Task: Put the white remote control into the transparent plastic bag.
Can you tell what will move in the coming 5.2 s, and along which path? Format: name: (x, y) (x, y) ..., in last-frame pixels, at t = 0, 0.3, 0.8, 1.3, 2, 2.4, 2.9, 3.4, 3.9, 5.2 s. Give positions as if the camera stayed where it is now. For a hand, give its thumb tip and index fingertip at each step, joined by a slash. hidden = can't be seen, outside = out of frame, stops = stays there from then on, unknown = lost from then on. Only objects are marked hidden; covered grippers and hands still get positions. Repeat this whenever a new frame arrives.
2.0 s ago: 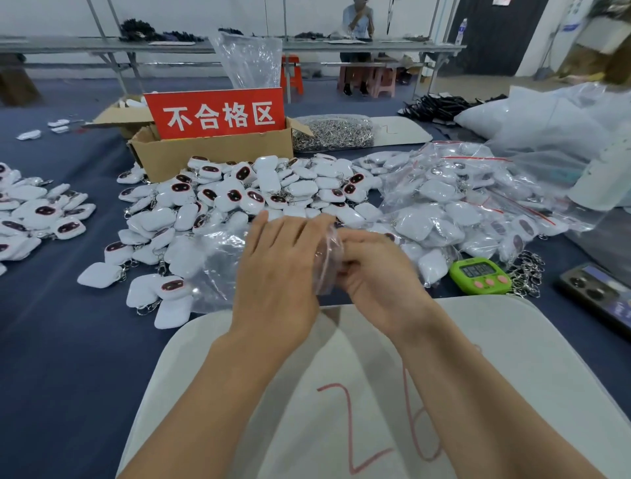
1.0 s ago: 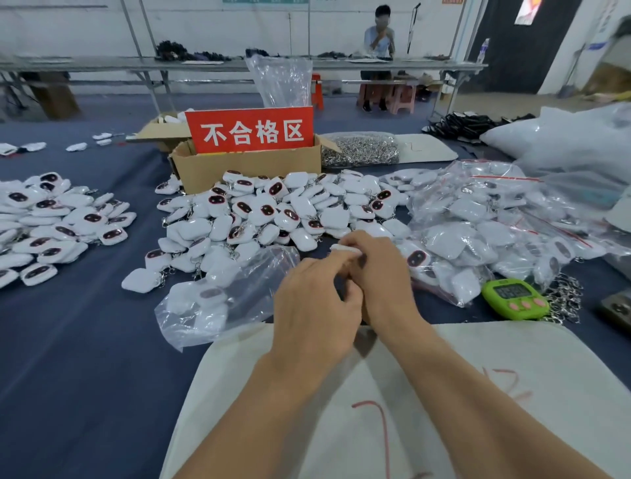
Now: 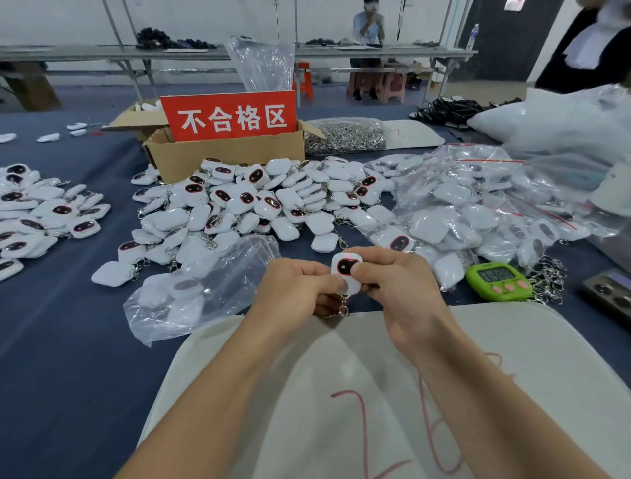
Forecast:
white keychain remote control: (346, 272) (338, 273) (343, 264) (340, 268) (351, 262) (354, 262) (348, 262) (350, 251) (346, 258) (342, 253)
left hand: (340, 284)/(344, 292) (338, 269)/(331, 288) (340, 260)/(330, 285) (341, 264)/(323, 291) (349, 271)/(349, 277) (348, 269)/(352, 240) (339, 270)/(339, 261) (342, 272)/(346, 221) (358, 261)/(356, 261) (352, 246)/(350, 253)
right hand: (349, 274)/(340, 260) (344, 270)/(328, 257) (348, 268)/(332, 247) (348, 271)/(332, 253) (347, 282)/(338, 246) (362, 274)/(339, 251) (355, 264)/(344, 253) (362, 256)/(356, 249) (349, 264)/(341, 254) (358, 265)/(336, 258)

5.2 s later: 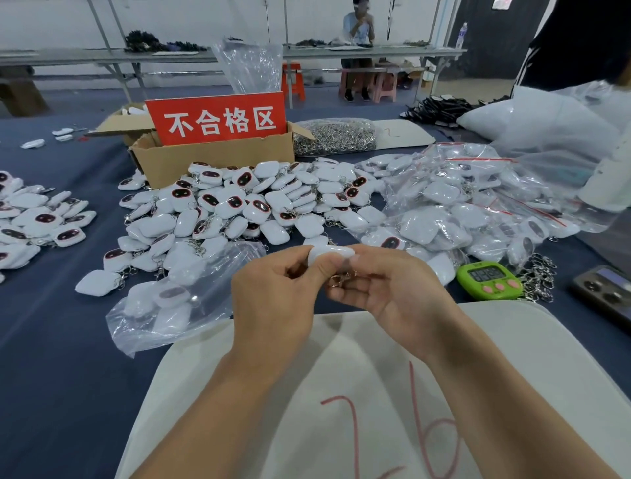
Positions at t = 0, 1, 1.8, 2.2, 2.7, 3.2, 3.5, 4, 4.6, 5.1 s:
transparent plastic zip bag: (181, 297) (187, 310) (241, 282) (226, 200) (241, 272) (224, 276) stops
white keychain remote control: (315, 241) (315, 241) (315, 241) (315, 241) (328, 270) (334, 267) (338, 265) (333, 266) (329, 263) (334, 262)
left hand: (339, 249)/(338, 256) (289, 286)/(266, 210) (301, 289)/(311, 204) (240, 229)/(204, 149) (307, 287)/(292, 233) (326, 264)/(339, 242) (326, 260)/(339, 244) (332, 262)/(335, 244) (321, 256)/(327, 242) (327, 257)/(336, 249)
right hand: (347, 268)/(324, 262) (354, 245)/(342, 251) (327, 263)/(316, 260) (300, 270)/(305, 238) (340, 249)/(330, 253) (335, 281)/(327, 264) (341, 264)/(327, 254) (338, 263)/(322, 252) (334, 280)/(318, 251) (335, 269)/(330, 251)

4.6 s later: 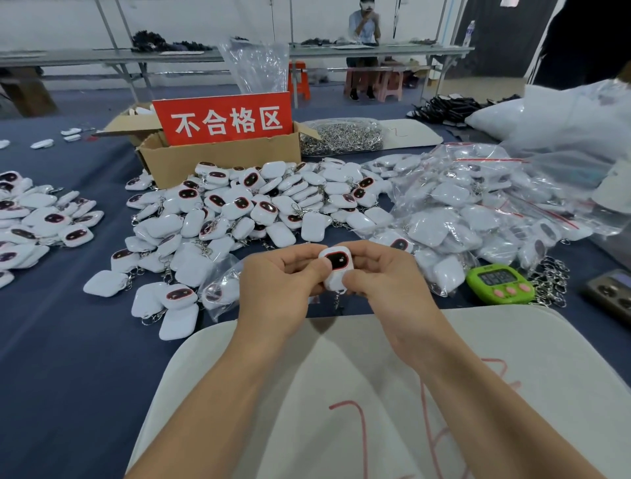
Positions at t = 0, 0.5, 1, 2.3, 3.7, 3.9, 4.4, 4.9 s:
transparent plastic zip bag: (224, 286) (224, 286) (224, 286) (224, 286) (298, 262) (281, 226) (292, 241) (273, 265)
left hand: (329, 259)/(336, 245) (335, 260)/(345, 253) (340, 267)/(338, 239) (325, 246)/(333, 250) (336, 266)/(343, 228) (301, 225)/(297, 202) (328, 249)/(294, 193) (342, 266)/(325, 224)
right hand: (342, 283)/(326, 254) (343, 272)/(338, 254) (351, 268)/(337, 252) (346, 241)/(351, 290) (356, 256)/(338, 238) (382, 241)/(371, 230) (316, 272)/(314, 236) (315, 251)/(311, 247)

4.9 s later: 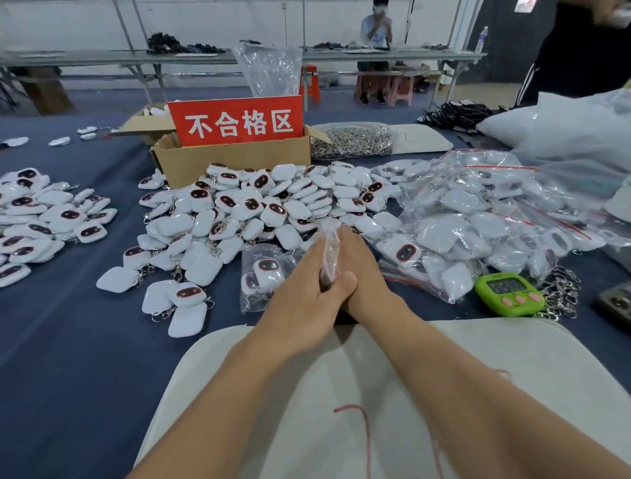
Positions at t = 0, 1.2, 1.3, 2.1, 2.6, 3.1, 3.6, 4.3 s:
transparent plastic zip bag: (281, 267) (256, 266) stops
left hand: (349, 270)/(333, 227) (335, 260)/(355, 243) (341, 268)/(352, 246) (348, 265)/(356, 257) (347, 261)/(362, 253) (352, 262)/(358, 244) (350, 277)/(351, 249) (357, 285)/(354, 241)
right hand: (323, 254)/(319, 249) (350, 277)/(341, 272) (351, 275)/(343, 269) (356, 293)/(341, 280) (336, 292)/(342, 269) (341, 280)/(345, 261) (360, 270)/(356, 252) (360, 263)/(353, 249)

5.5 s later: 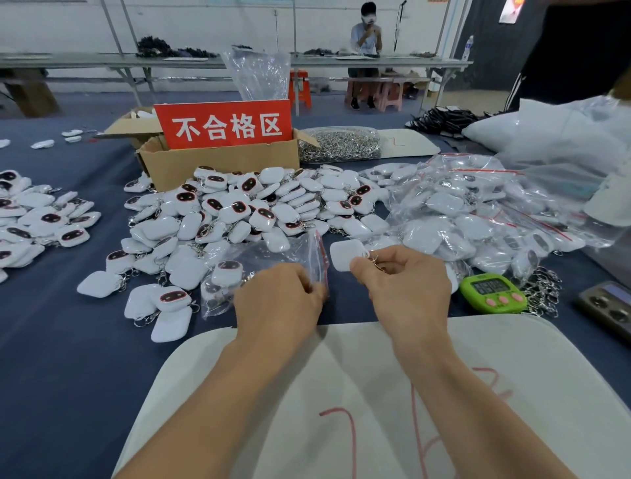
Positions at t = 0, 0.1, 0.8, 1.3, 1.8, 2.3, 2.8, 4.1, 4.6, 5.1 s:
transparent plastic zip bag: (258, 265) (260, 266) (288, 247) (247, 255) (243, 254) (248, 260) (254, 254) stops
white keychain remote control: hidden hidden hidden hidden hidden (361, 277) (349, 269) (348, 274) (348, 269) (360, 255)
left hand: (319, 275)/(304, 292) (321, 275)/(314, 292) (267, 238)/(278, 253) (308, 250)/(299, 263) (306, 255)/(295, 275) (331, 265)/(323, 254) (347, 276)/(359, 254) (342, 271)/(354, 273) (345, 264)/(354, 266) (347, 262)/(360, 279)
right hand: (356, 259)/(363, 264) (352, 262)/(358, 270) (355, 251)/(337, 243) (284, 260)/(280, 238) (291, 266)/(295, 276) (372, 261)/(359, 281) (355, 267)/(351, 266) (346, 291)/(340, 270) (347, 284)/(339, 261) (369, 251)/(360, 244)

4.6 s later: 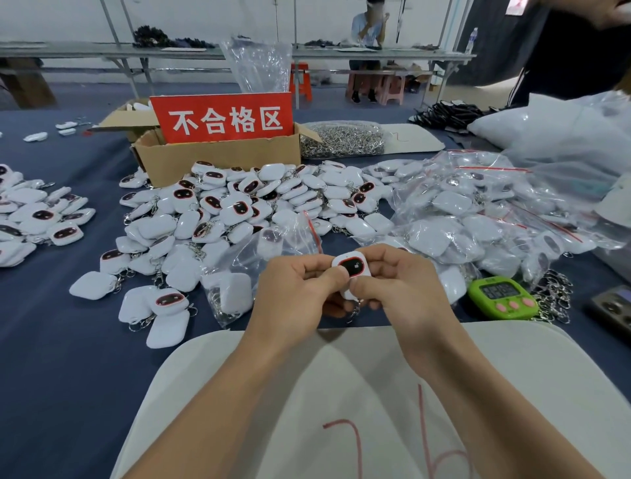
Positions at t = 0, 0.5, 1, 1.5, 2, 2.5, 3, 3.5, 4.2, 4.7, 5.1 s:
transparent plastic zip bag: (256, 262) (256, 262) (256, 262) (256, 262) (256, 262) (254, 275) (256, 283) (266, 291) (219, 282) (218, 279) (220, 284)
white keychain remote control: (352, 273) (365, 259) (352, 278) (351, 268) (345, 264) (366, 253) (338, 274) hidden hidden hidden hidden
white keychain remote control: hidden hidden hidden hidden hidden hidden hidden hidden hidden (324, 255) (354, 292)
left hand: (349, 267)/(359, 270) (352, 266)/(365, 284) (341, 265)/(338, 238) (344, 276)/(350, 259) (359, 260)/(356, 264) (317, 276)/(302, 242) (326, 277)/(336, 248) (346, 292)/(370, 249) (293, 293)/(303, 277) (290, 281)/(291, 275) (321, 278)/(324, 281)
right hand: (351, 289)/(343, 264) (374, 254)/(365, 247) (358, 277)/(357, 261) (361, 280)/(359, 259) (362, 248)/(352, 269) (374, 256)/(371, 262) (343, 281)/(341, 286) (351, 309)/(340, 318) (324, 273)/(310, 238) (331, 282)/(321, 256) (353, 299)/(343, 269)

